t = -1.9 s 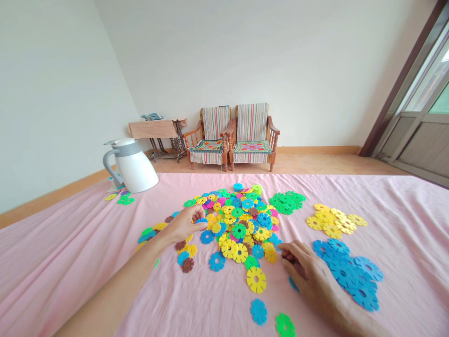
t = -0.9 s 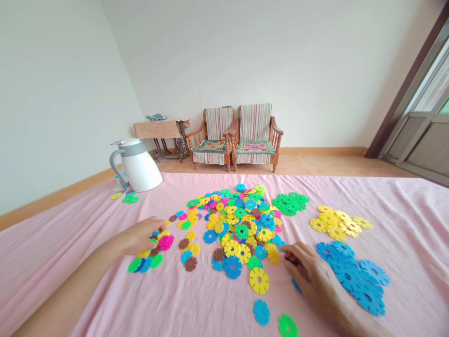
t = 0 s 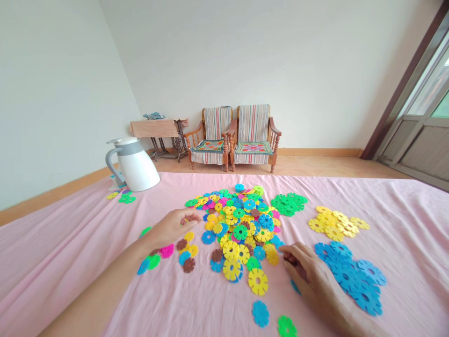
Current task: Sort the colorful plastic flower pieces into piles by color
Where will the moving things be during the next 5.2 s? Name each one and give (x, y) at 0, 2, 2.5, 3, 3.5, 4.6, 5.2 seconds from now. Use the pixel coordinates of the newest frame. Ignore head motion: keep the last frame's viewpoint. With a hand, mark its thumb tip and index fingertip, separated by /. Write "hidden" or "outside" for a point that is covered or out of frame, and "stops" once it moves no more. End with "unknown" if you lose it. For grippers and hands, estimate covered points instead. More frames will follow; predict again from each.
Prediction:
large yellow flower piece: (258, 281) (258, 281) (258, 281) (258, 281) hidden (251, 262) (280, 239)
left hand: (198, 224)/(203, 223) (163, 261)/(161, 232) (180, 234)/(179, 218) (228, 238)/(232, 231) (249, 251)/(255, 243) (229, 233)/(232, 232) (229, 232)/(232, 234)
right hand: (286, 260)/(278, 253) (286, 261)/(278, 254) (287, 262)/(278, 254) (287, 261)/(277, 256) (289, 260)/(278, 255) (250, 280)/(246, 251) (277, 241)/(282, 256)

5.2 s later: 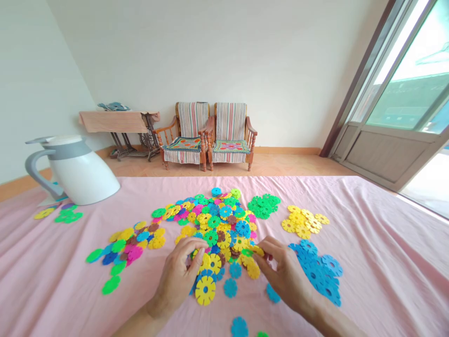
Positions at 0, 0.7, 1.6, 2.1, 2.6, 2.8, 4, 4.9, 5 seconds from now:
large yellow flower piece: (206, 290) (206, 290) (206, 290) (206, 290) (206, 290) (206, 290) (206, 289) (278, 224) (290, 222)
large yellow flower piece: (257, 250) (305, 215) hidden hidden hidden hidden hidden hidden hidden
blue flower piece: (243, 229) (243, 229) (252, 229) (310, 252) hidden hidden hidden hidden hidden
left hand: (203, 249)/(207, 249) (203, 249)/(208, 252) (202, 250)/(208, 254) (204, 249)/(208, 253) (203, 250)/(208, 253) (203, 250)/(209, 254) (195, 243)/(200, 242) stops
right hand: (254, 253)/(259, 268) (299, 212)/(297, 207) (250, 235)/(249, 220) (300, 257)/(297, 243) (243, 237)/(241, 226) (243, 235)/(241, 227) (204, 305)/(193, 297) (281, 232)/(273, 223) (290, 225)/(285, 216)

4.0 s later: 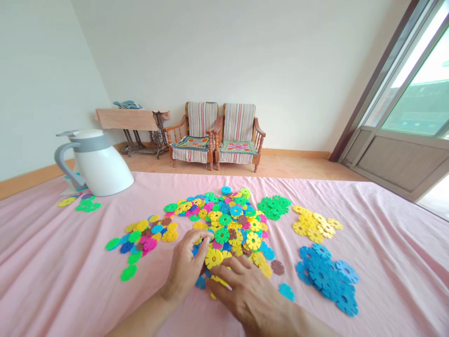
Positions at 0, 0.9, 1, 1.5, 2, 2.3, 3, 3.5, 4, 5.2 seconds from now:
large yellow flower piece: (219, 284) (290, 225) (302, 224) hidden hidden hidden hidden hidden hidden hidden
yellow flower piece: (253, 241) (253, 241) (253, 241) (253, 241) (262, 236) (313, 224) hidden hidden hidden hidden
yellow flower piece: hidden hidden hidden hidden hidden (255, 227) (255, 227) (270, 229) hidden hidden
green flower piece: hidden hidden hidden hidden hidden hidden hidden (256, 233) (256, 233) (269, 209)
right hand: (219, 298)/(208, 290) (294, 234)/(285, 224) (302, 227)/(297, 218) (258, 249)/(251, 233) (267, 242)/(260, 232) (310, 225)/(308, 218) (254, 233)/(253, 222) (272, 234)/(269, 226) (285, 228)/(279, 219) (271, 215)/(263, 208)

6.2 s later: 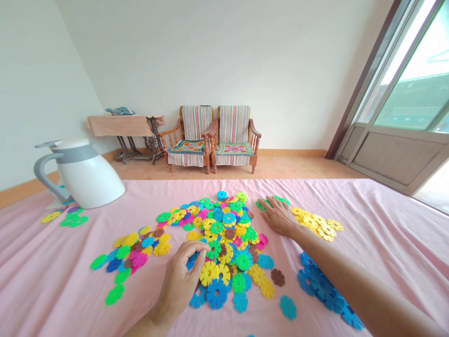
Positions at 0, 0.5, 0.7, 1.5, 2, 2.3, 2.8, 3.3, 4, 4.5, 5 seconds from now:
green flower piece: hidden hidden hidden hidden hidden hidden hidden hidden hidden (218, 230) (252, 216)
left hand: (205, 251)/(209, 251) (205, 251)/(209, 252) (205, 251)/(209, 251) (204, 252)/(210, 251) (199, 203)/(206, 200) (208, 203)/(210, 202) (206, 227)/(212, 228) (210, 257)/(217, 247) (195, 253)/(202, 251) stops
right hand: (262, 211)/(259, 202) (254, 228)/(252, 226) (251, 244)/(244, 228) (242, 230)/(238, 225) (221, 205)/(229, 200) (219, 207)/(226, 203) (221, 252)/(212, 229) (243, 258)/(236, 235) (232, 216)/(224, 211) (222, 230)/(220, 236) (254, 214)/(250, 216)

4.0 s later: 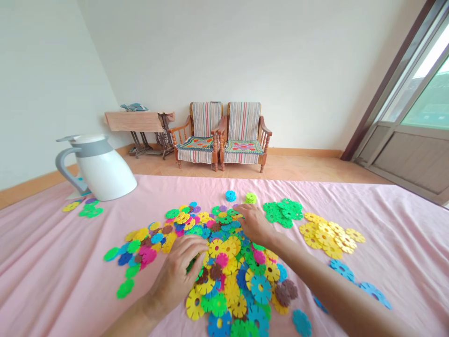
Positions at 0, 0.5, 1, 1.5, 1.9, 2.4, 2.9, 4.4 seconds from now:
green flower piece: hidden (226, 231) (263, 219) hidden hidden hidden hidden hidden
right hand: (241, 218)/(233, 211) (231, 232)/(229, 237) (266, 217)/(260, 219) (256, 216)/(253, 211) (241, 225)/(240, 218) (248, 208)/(249, 187) (248, 208)/(247, 191) (245, 203)/(243, 195)

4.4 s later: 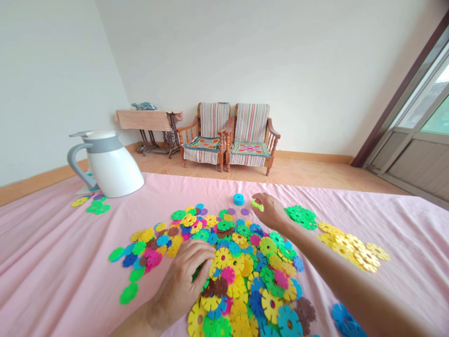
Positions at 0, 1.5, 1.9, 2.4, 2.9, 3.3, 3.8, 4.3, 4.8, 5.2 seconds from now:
lime green flower piece: (267, 246) (267, 246) (269, 248) (273, 234) (259, 202) stops
green flower piece: hidden hidden hidden hidden (242, 228) (242, 228) (242, 228) (252, 231) (283, 223) hidden
right hand: (255, 207)/(252, 199) (272, 257)/(264, 236) (269, 254)/(262, 238) (272, 238)/(267, 229) (259, 203)/(258, 193) (255, 204)/(256, 195) (248, 233)/(240, 226) (254, 228)/(249, 235) (290, 223)/(279, 219) (283, 240)/(264, 228)

